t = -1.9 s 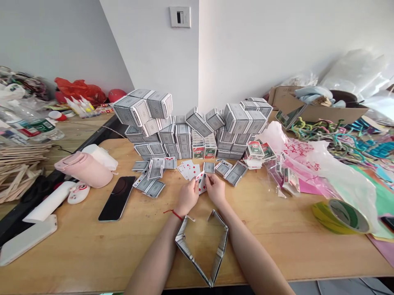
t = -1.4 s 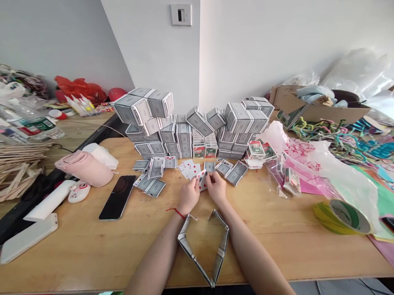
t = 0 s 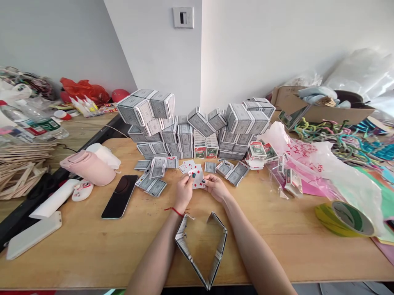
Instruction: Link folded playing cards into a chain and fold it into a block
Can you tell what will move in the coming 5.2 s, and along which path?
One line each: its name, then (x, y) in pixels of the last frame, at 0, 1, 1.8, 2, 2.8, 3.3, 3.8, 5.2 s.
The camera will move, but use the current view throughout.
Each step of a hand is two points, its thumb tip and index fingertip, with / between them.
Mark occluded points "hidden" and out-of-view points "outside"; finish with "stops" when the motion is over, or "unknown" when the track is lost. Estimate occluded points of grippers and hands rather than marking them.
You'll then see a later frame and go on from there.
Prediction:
red diamond playing card: (198, 178) (194, 173) (200, 179) (200, 179) (199, 178) (201, 183) (202, 186) (200, 186)
left hand: (194, 177)/(192, 185) (198, 177)/(198, 176) (193, 177)/(195, 171) (193, 176)/(194, 170) (193, 177)/(192, 170) (196, 178)/(197, 175) (199, 181)/(198, 178) (198, 179)/(199, 179)
right hand: (204, 181)/(205, 180) (196, 183)/(198, 186) (206, 177)/(204, 171) (206, 178)/(204, 168) (205, 179)/(203, 169) (206, 179)/(208, 174) (206, 179)/(205, 180) (202, 179)/(203, 183)

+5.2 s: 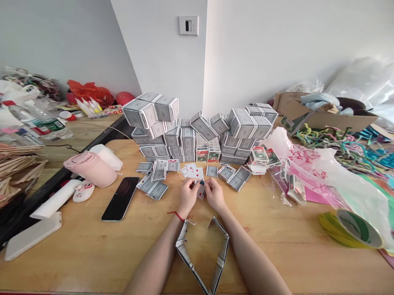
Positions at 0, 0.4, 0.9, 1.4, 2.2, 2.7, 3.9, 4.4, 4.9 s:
left hand: (200, 183)/(201, 183) (197, 181)/(198, 185) (198, 182)/(197, 187) (199, 181)/(197, 186) (198, 182)/(199, 181) (197, 180)/(201, 177) (192, 184)/(196, 186) (194, 180)/(198, 185) (197, 181)/(197, 183)
right hand: (204, 183)/(205, 187) (204, 184)/(203, 186) (203, 185)/(205, 189) (204, 183)/(206, 187) (208, 179)/(208, 178) (200, 186)/(198, 184) (202, 184)/(203, 185) (202, 184)/(203, 187) (201, 184)/(199, 184)

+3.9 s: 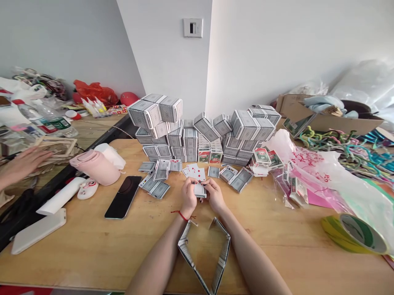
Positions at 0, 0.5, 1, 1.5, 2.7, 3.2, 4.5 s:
left hand: (193, 184)/(198, 186) (196, 180)/(200, 185) (199, 181)/(199, 183) (200, 182)/(200, 184) (196, 179)/(198, 182) (199, 181)/(198, 184) (193, 180)/(193, 171)

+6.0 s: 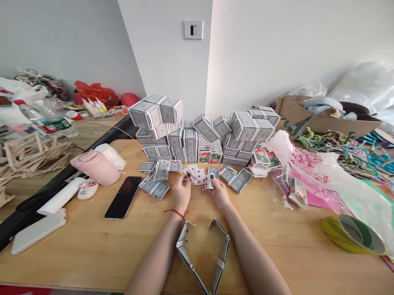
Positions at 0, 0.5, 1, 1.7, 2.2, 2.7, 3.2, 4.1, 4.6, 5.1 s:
left hand: (189, 178)/(190, 176) (202, 186)/(202, 183) (202, 190)/(202, 192) (200, 194)/(199, 196) (200, 192)/(200, 195) (202, 192)/(202, 196) (205, 193)/(204, 197) (202, 183)/(200, 174) (207, 191)/(205, 175) (209, 192)/(207, 180)
right hand: (212, 178)/(207, 180) (213, 178)/(212, 177) (208, 180)/(206, 177) (205, 182)/(204, 177) (205, 183)/(204, 177) (205, 184)/(205, 178) (206, 185)/(207, 180) (207, 183)/(210, 175) (213, 183)/(215, 174) (214, 183)/(212, 172)

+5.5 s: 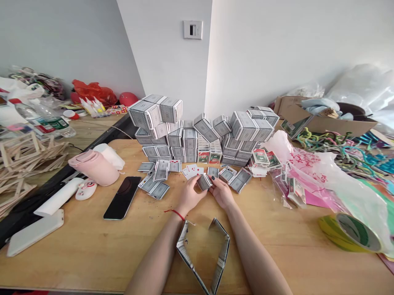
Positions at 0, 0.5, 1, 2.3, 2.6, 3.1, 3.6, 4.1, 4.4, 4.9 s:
right hand: (214, 180)/(208, 177) (209, 182)/(204, 182) (208, 183)/(207, 185) (208, 188)/(209, 186) (208, 187)/(208, 186) (207, 185)/(208, 188) (208, 184)/(206, 186) (205, 188)/(207, 191) (206, 185)/(204, 187) (205, 189)/(205, 188)

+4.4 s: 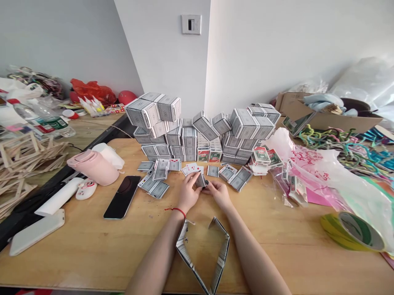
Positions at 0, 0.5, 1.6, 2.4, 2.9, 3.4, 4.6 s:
chain of folded playing cards: (221, 261) (221, 261) (221, 261) (221, 261) (221, 261) (212, 239) (204, 235)
left hand: (199, 187)/(201, 172) (200, 188)/(202, 173) (197, 176)/(197, 185) (191, 176)/(194, 185) (187, 235)/(185, 199) (188, 201)/(196, 187) (187, 183)/(188, 177)
right hand: (206, 184)/(204, 186) (205, 188)/(205, 187) (204, 185)/(203, 188) (209, 176)/(209, 179) (206, 179)/(206, 182) (209, 181)/(209, 182) (206, 189)/(206, 193)

